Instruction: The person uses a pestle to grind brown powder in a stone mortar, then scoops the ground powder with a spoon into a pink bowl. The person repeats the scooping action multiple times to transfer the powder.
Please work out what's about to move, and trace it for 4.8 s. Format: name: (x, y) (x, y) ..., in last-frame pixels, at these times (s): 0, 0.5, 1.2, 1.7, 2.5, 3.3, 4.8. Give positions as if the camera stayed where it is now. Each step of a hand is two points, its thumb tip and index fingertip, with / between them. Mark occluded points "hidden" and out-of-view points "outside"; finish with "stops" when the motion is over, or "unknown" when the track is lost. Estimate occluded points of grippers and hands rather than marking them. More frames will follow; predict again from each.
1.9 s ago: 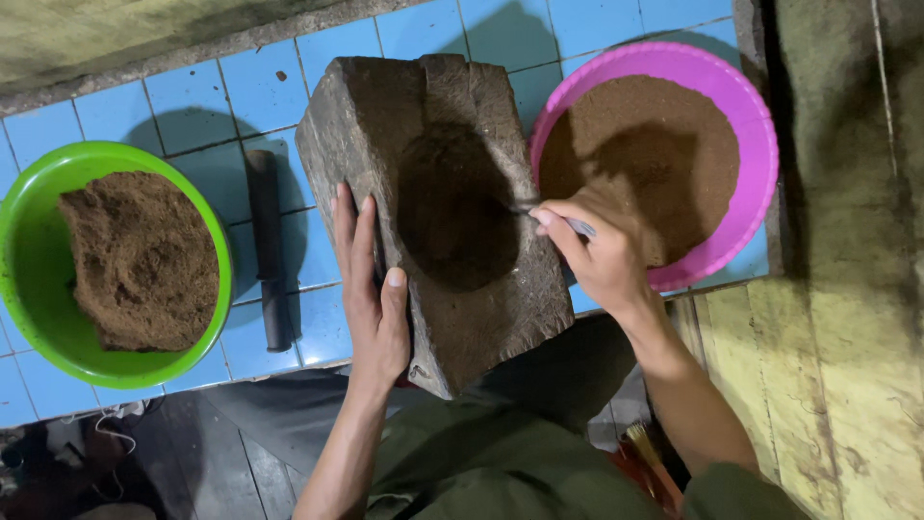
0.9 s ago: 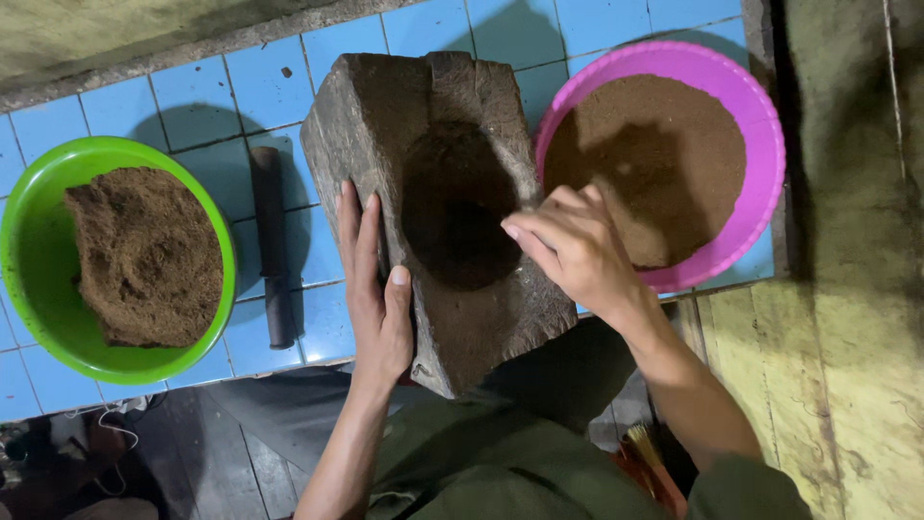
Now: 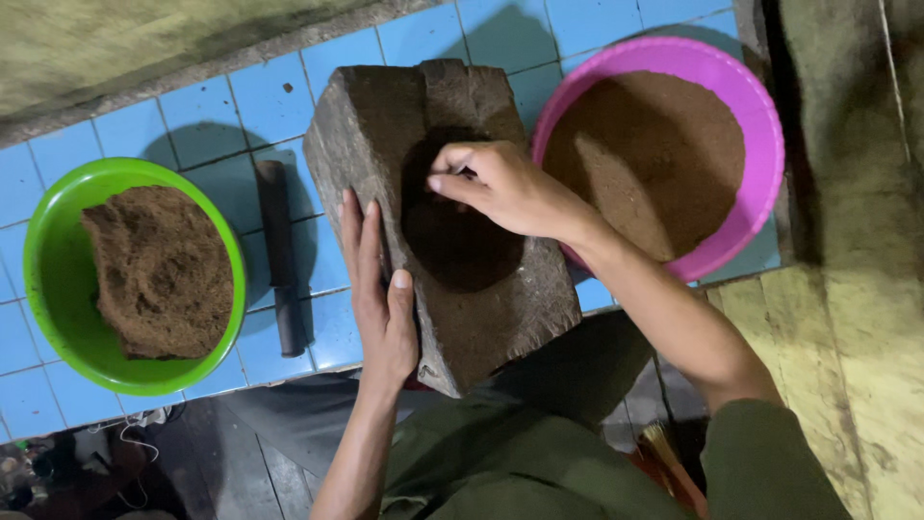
metal spoon: (458, 178) (485, 144) (466, 149) (498, 162) (506, 157) (484, 174) (530, 183)
right hand: (432, 184)/(432, 185) (468, 153)/(465, 169) (446, 161)/(444, 170) (511, 156)/(498, 158) (520, 160)/(503, 153) (460, 199)/(455, 195) (548, 158)/(537, 163)

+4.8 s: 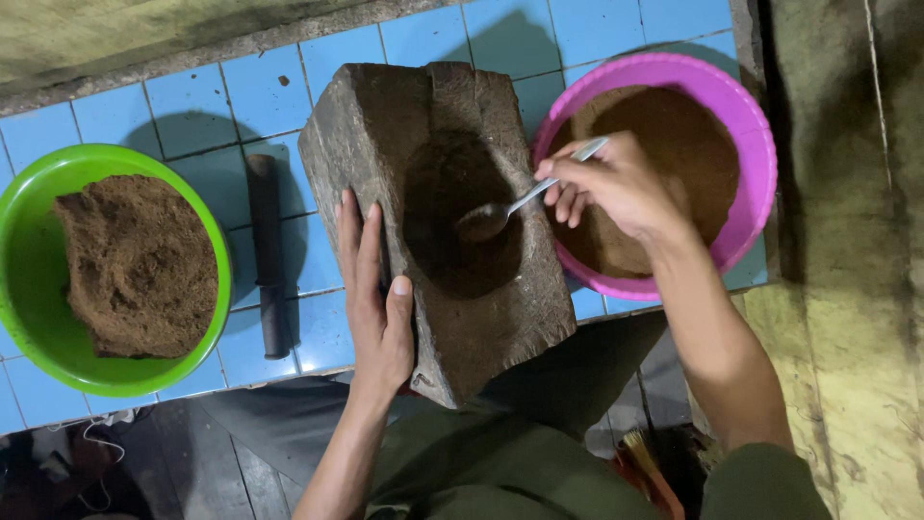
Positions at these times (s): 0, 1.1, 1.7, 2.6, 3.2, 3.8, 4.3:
metal spoon: (531, 192) (626, 180) (567, 237) (531, 226) (493, 190) (472, 161) (483, 158)
right hand: (550, 168)/(538, 172) (661, 194)/(651, 177) (596, 266)/(574, 250) (561, 245)/(526, 235) (510, 184)/(502, 179) (487, 156)/(474, 156) (514, 161)/(497, 153)

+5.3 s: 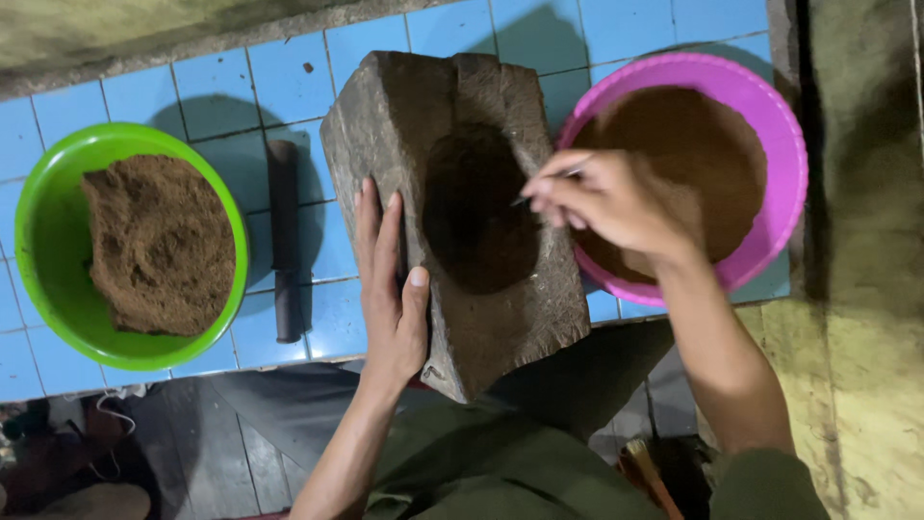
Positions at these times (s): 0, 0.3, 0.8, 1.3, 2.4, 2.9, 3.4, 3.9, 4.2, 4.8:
metal spoon: (521, 199) (502, 195) (552, 256) (531, 253) (510, 174) (518, 159) (533, 168) (551, 202) (667, 168) (676, 168)
right hand: (544, 186)/(534, 201) (513, 188)/(499, 200) (584, 267)/(563, 258) (545, 260)/(527, 244) (525, 153)/(519, 166) (535, 127)/(528, 144) (556, 144)/(544, 160) (577, 161)/(567, 180) (731, 142)/(700, 151) (725, 189)/(701, 184)

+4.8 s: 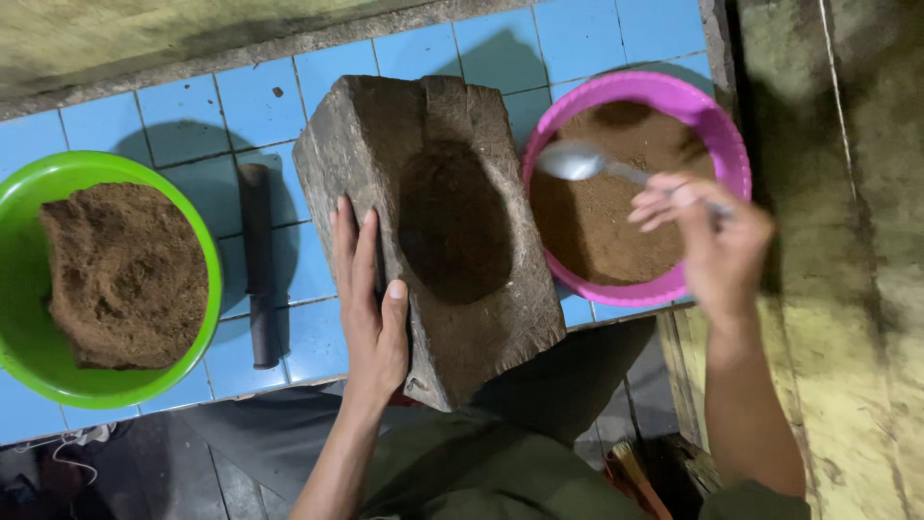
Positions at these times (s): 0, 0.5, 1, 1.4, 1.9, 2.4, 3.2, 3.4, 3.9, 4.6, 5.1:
metal spoon: (630, 175) (588, 269) (496, 199) (479, 185) (487, 212) (511, 205) (501, 203) (482, 185) (481, 188) (487, 190) (497, 211)
right hand: (674, 191)/(653, 188) (611, 301)/(601, 298) (519, 204)/(501, 190) (504, 189)/(485, 180) (511, 209)/(496, 204) (531, 185)/(516, 185) (529, 194)/(512, 191) (515, 186)/(498, 180) (508, 193)/(489, 187) (526, 193)/(508, 185) (526, 200)/(509, 196)

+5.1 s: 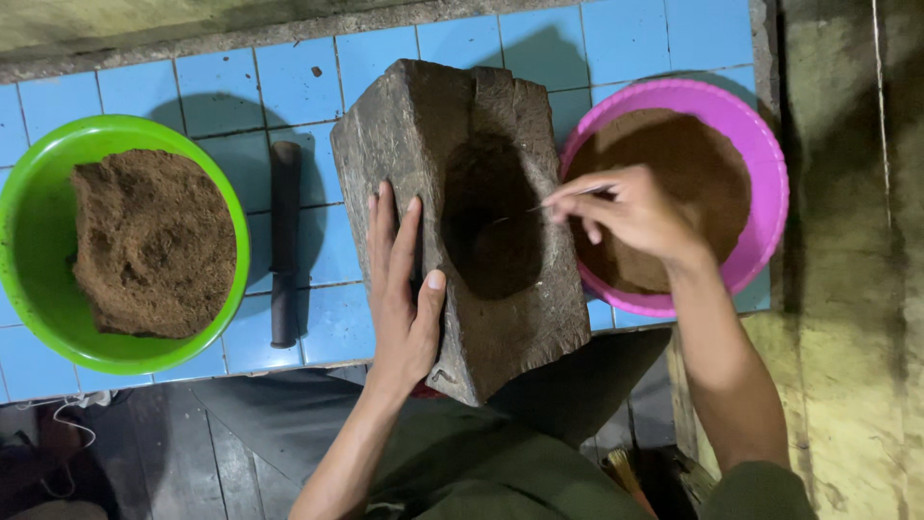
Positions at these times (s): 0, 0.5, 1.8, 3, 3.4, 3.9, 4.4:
metal spoon: (536, 209) (548, 195) (577, 241) (566, 240) (542, 251) (530, 220) (542, 204)
right hand: (567, 201)/(549, 196) (584, 196)/(566, 188) (628, 218)/(605, 231) (590, 271)/(579, 257) (554, 251)/(542, 254) (550, 232)/(534, 222) (566, 207)/(552, 198)

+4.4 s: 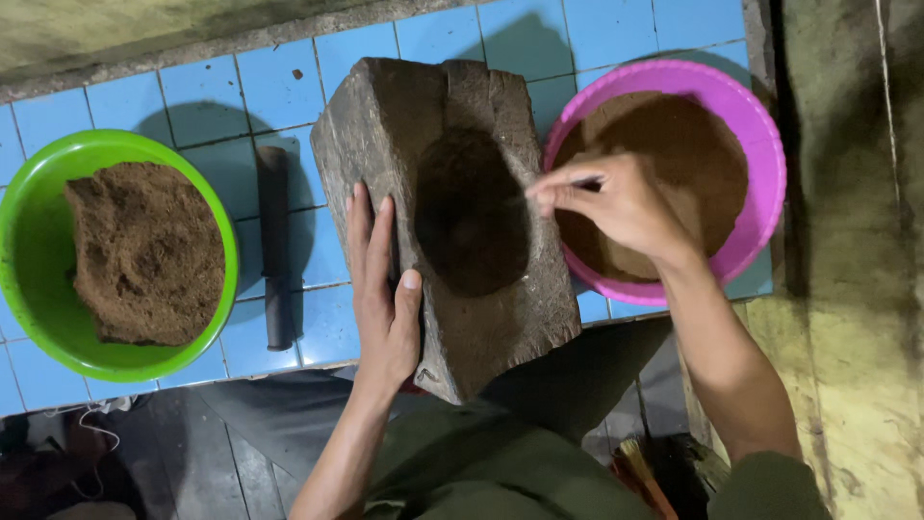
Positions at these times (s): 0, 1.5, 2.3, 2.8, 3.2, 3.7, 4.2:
metal spoon: (520, 198) (487, 260) (496, 172) (495, 169) (516, 186) (523, 210) (545, 240)
right hand: (544, 200)/(530, 191) (498, 268)/(495, 270) (518, 168)/(499, 161) (513, 163)/(504, 159) (533, 177)/(520, 170) (553, 210)/(536, 205) (577, 217)/(565, 226)

